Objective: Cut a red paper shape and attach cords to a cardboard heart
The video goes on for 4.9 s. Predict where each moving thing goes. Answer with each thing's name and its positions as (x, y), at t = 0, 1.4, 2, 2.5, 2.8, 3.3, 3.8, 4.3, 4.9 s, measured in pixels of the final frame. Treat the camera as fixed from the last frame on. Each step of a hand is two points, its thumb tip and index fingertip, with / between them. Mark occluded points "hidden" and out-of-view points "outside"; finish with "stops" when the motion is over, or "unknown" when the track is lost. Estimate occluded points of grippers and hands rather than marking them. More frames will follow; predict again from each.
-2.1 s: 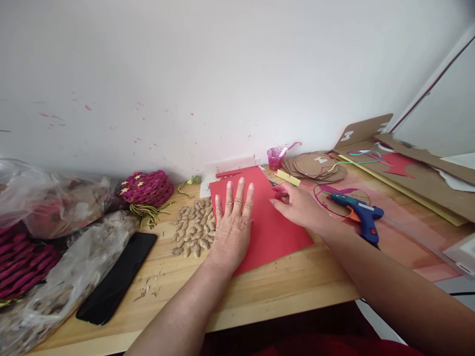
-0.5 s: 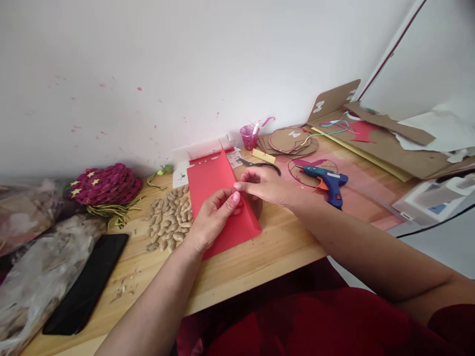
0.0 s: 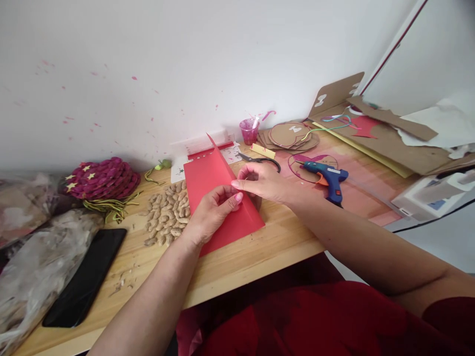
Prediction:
left hand: (244, 194)/(242, 193) (245, 198)/(242, 198) (231, 183)/(241, 193) (224, 178)/(239, 194) (222, 178)/(237, 194) (215, 174)/(235, 194) stops
right hand: (232, 183)/(240, 182) (233, 188)/(236, 179) (232, 187)/(233, 183) (228, 187)/(230, 183) (228, 191)/(230, 184) stops

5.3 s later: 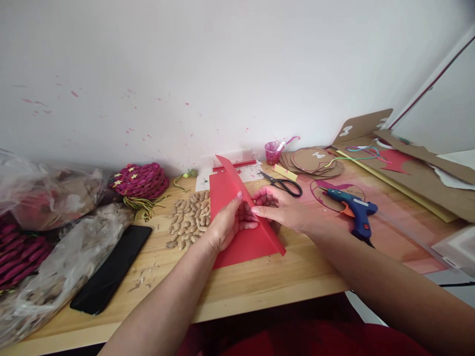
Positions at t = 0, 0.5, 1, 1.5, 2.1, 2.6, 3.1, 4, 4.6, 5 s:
left hand: (243, 190)/(251, 208) (244, 192)/(251, 208) (243, 196)/(256, 202) (251, 198)/(252, 210) (254, 201)/(252, 208) (242, 194)/(241, 198) (226, 187)/(222, 189) (227, 194)/(228, 190) (232, 196)/(232, 189) (231, 194)/(229, 186)
right hand: (252, 210)/(252, 202) (252, 209)/(252, 202) (247, 214)/(253, 201) (247, 215)/(254, 200) (256, 212)/(252, 193) (260, 217)/(244, 197) (263, 221)/(242, 202) (265, 221)/(244, 202) (265, 220)/(244, 200) (262, 216)/(250, 192)

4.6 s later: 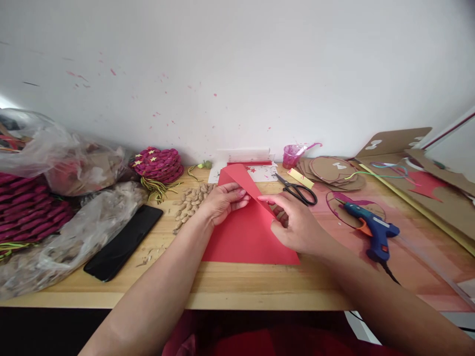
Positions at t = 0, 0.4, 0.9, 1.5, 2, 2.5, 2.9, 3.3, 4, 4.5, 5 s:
red paper sheet: (249, 218) (250, 217) (263, 203) (270, 210) (271, 217) stops
left hand: (245, 194)/(246, 186) (245, 191)/(244, 183) (225, 177)/(214, 166) (237, 175)/(233, 169) (248, 183)/(241, 178) (249, 186)/(246, 181) (251, 186)/(247, 179) (246, 183)/(246, 180) (244, 182)/(243, 176) (243, 183)/(244, 179) (250, 186)/(247, 178)
right hand: (276, 223)/(258, 199) (274, 218)/(264, 192) (286, 191)/(281, 189) (294, 183)/(294, 176) (311, 173)/(311, 162) (316, 170)/(313, 167) (314, 172)/(314, 167) (315, 172)/(312, 173) (307, 178)/(310, 169) (305, 177)/(306, 174) unknown

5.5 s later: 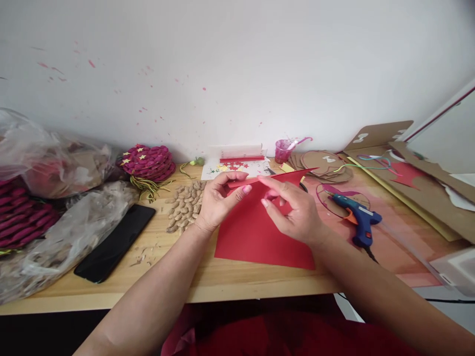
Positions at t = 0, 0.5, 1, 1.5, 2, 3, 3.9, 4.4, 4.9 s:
red paper sheet: (263, 218) (265, 216) (265, 209) (263, 212) (264, 188) (252, 186) (214, 138) (228, 155) (240, 170)
red paper sheet: hidden hidden hidden hidden (263, 231) (255, 238) (376, 169) (449, 129) (453, 166)
left hand: (252, 187)/(245, 177) (251, 187)/(245, 176) (248, 185)/(239, 165) (243, 182)/(234, 164) (248, 185)/(232, 161) (233, 176)/(229, 175) (222, 168)/(215, 158) unknown
right hand: (270, 201)/(262, 178) (268, 203)/(257, 182) (286, 181)/(288, 166) (285, 183)/(283, 170) (279, 186)/(273, 185) (320, 156)/(321, 151) unknown

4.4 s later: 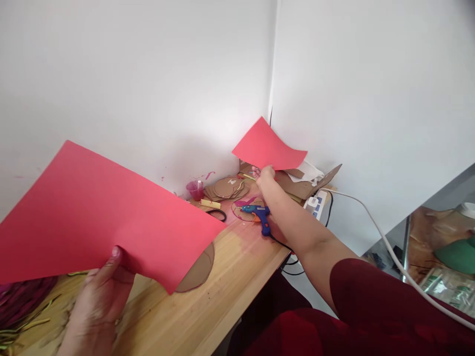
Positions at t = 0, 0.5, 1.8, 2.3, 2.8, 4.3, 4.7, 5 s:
red paper sheet: (128, 226) (152, 232) (137, 221) (142, 243) (151, 243) (157, 227) (181, 229) (177, 233)
red paper sheet: (267, 148) (280, 164) (253, 182) stops
cardboard heart with printed side: (194, 269) (194, 269) (183, 269) (190, 238) (137, 251) (135, 254) (150, 259) (159, 264)
right hand: (269, 162)/(261, 162) (267, 163)/(266, 166) (193, 269)/(180, 237) (190, 219)/(187, 214) (167, 246)/(155, 248) (174, 219)/(174, 215) (204, 179)/(185, 194) (188, 207)/(196, 195)

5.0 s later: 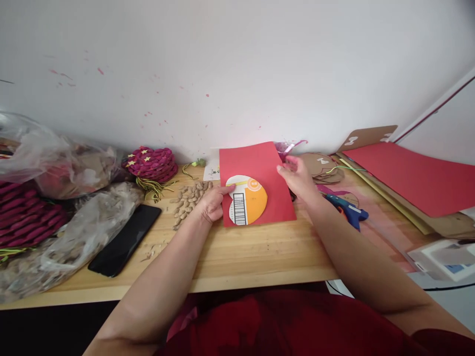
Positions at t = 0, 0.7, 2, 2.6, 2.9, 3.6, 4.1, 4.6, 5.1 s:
red paper sheet: (255, 183) (248, 181) (250, 182) (244, 175) (243, 160) (247, 162) (244, 164) stops
cardboard heart with printed side: (246, 200) (245, 198) (245, 198) (238, 187) (225, 175) (237, 181) (233, 183) stops
left hand: (237, 187)/(242, 182) (223, 171)/(246, 175) (222, 171)/(250, 175) (231, 177)/(234, 170) (214, 168)/(219, 159) (218, 169)/(227, 162) (206, 166)/(219, 160) stops
right hand: (275, 165)/(283, 157) (249, 194)/(258, 188) unknown

